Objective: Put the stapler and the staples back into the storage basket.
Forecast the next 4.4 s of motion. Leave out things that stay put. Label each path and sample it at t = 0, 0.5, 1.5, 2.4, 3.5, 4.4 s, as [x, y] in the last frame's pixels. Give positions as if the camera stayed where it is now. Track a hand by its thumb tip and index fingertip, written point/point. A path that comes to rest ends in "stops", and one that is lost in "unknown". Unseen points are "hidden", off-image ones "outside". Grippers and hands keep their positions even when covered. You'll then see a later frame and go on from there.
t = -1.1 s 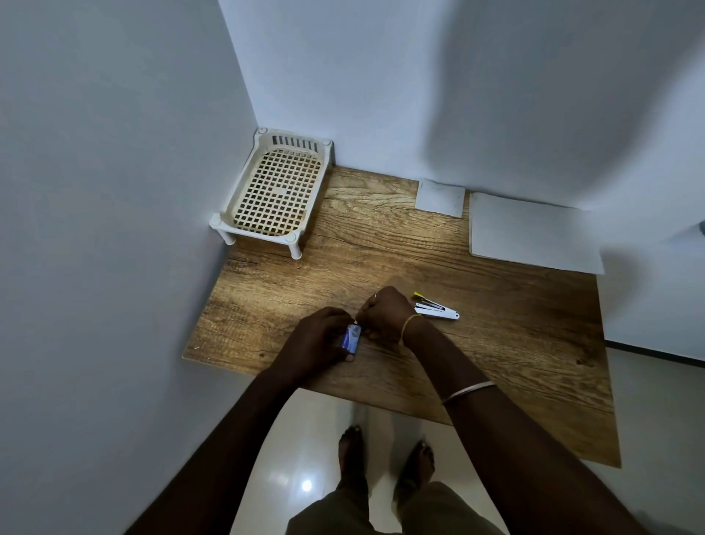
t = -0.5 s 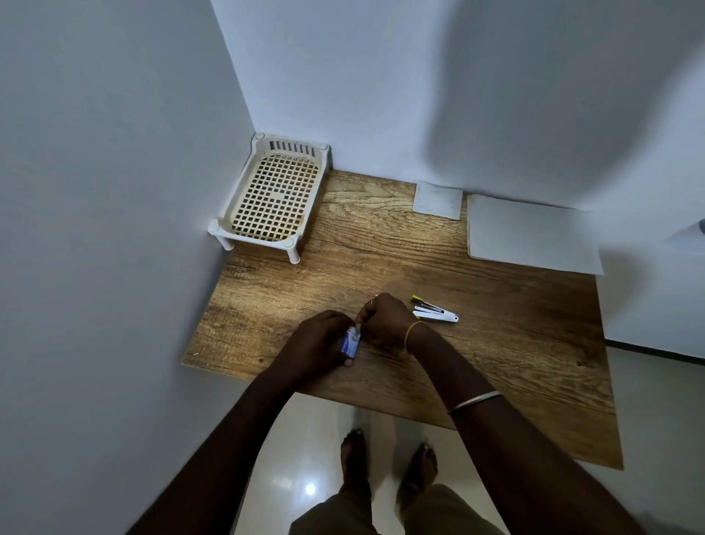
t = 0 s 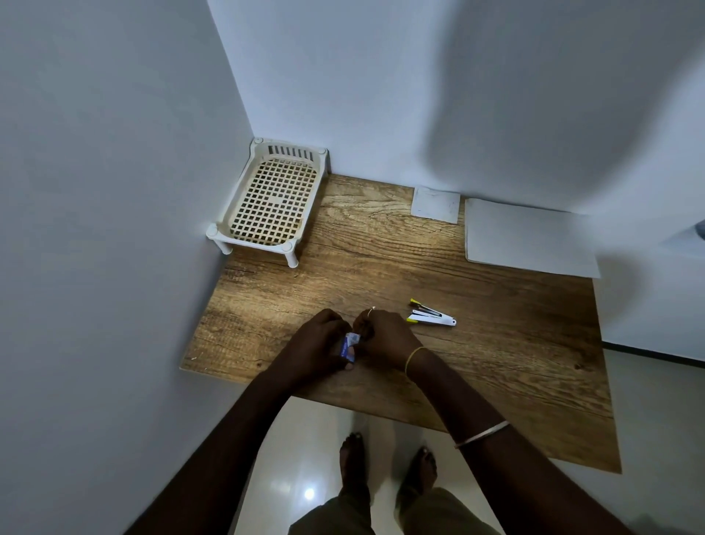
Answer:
small blue staple box: [349, 346] [389, 311] [433, 315] [340, 200] [284, 167] [278, 200]
left hand: [352, 360]/[350, 333] [390, 325]/[384, 310] [426, 323]/[434, 302] [320, 209]/[336, 195] [277, 175]/[284, 159] [268, 212]/[276, 192]
right hand: [351, 343]/[356, 336] [382, 310]/[388, 304] [435, 319]/[434, 312] [339, 211]/[346, 201] [285, 176]/[291, 166] [278, 203]/[286, 197]

